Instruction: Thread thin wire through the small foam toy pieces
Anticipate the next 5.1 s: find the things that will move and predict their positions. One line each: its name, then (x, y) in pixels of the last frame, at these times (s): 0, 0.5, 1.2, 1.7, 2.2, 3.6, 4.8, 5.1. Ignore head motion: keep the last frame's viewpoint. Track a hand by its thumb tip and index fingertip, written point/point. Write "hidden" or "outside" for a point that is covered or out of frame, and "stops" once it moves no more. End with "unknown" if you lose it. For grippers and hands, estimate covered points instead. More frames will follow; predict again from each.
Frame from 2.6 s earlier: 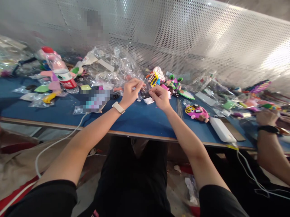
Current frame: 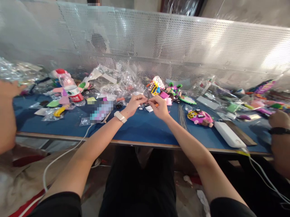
thin metal wire: (148, 101) (149, 98) (148, 94) (150, 97) stops
left hand: (150, 97)/(145, 103) (149, 97)/(147, 95) (147, 93)/(145, 91) (149, 99)/(150, 98) (151, 98)/(150, 104) (149, 97)/(146, 97) (149, 99)/(150, 98) (150, 99)/(150, 100)

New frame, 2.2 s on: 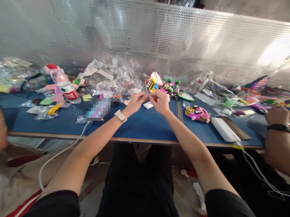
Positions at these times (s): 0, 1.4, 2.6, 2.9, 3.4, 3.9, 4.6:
left hand: (149, 94)/(147, 100) (147, 94)/(144, 94) (147, 96)/(147, 94) (147, 96)/(148, 97) (148, 101)/(148, 98) (150, 99)/(146, 100) (146, 92)/(144, 97)

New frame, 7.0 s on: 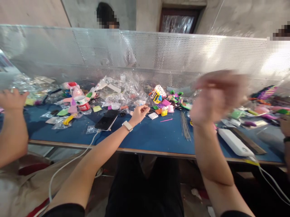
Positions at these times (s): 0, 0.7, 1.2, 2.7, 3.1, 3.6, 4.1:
thin metal wire: (149, 108) (150, 109) (143, 117) (151, 109) stops
left hand: (151, 107)/(149, 111) (151, 108)/(149, 109) (150, 108)/(149, 109) (152, 109)/(151, 111) (148, 112)/(151, 110) (152, 113)/(151, 112) (153, 114)/(151, 112)
right hand: (192, 90)/(191, 81) (150, 109)/(150, 111) (149, 111)/(150, 112) (153, 109)/(152, 112) stops

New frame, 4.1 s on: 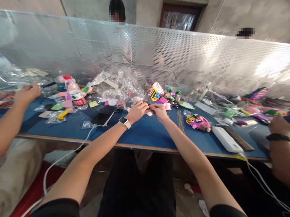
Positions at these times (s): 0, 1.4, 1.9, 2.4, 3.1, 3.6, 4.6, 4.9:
thin metal wire: (149, 107) (137, 114) (150, 101) (149, 103) (148, 104) (148, 104) (143, 113) (147, 103)
left hand: (150, 111)/(148, 109) (144, 102)/(143, 105) (145, 101)/(143, 100) (147, 104)/(148, 103) (148, 105)/(147, 103) (148, 107)/(147, 108) (148, 102)/(144, 108) (147, 101)/(144, 102)
right hand: (149, 105)/(150, 108) (147, 106)/(146, 109) (155, 99)/(153, 102) (150, 102)/(147, 105) (149, 104)/(147, 107) (149, 104)/(148, 106) (148, 106)/(146, 108) (149, 104)/(147, 106)

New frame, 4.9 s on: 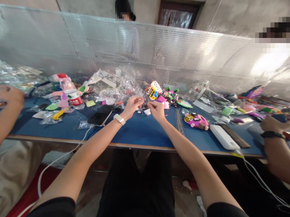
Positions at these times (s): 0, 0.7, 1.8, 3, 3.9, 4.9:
thin metal wire: (145, 102) (145, 101) (147, 103) (146, 103) (146, 103) (140, 108)
left hand: (145, 100)/(142, 101) (142, 96)/(142, 98) (148, 103)/(146, 105) (147, 102)/(145, 107) (145, 103)/(145, 105) (146, 102)/(143, 108)

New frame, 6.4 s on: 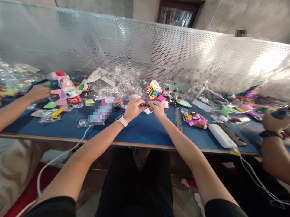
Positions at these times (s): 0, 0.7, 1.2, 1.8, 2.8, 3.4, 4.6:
left hand: (148, 106)/(145, 106) (146, 100)/(142, 105) (143, 101)/(141, 104) (141, 96)/(139, 103) (147, 104)/(147, 105) (145, 105)/(149, 103) (145, 102)/(146, 103)

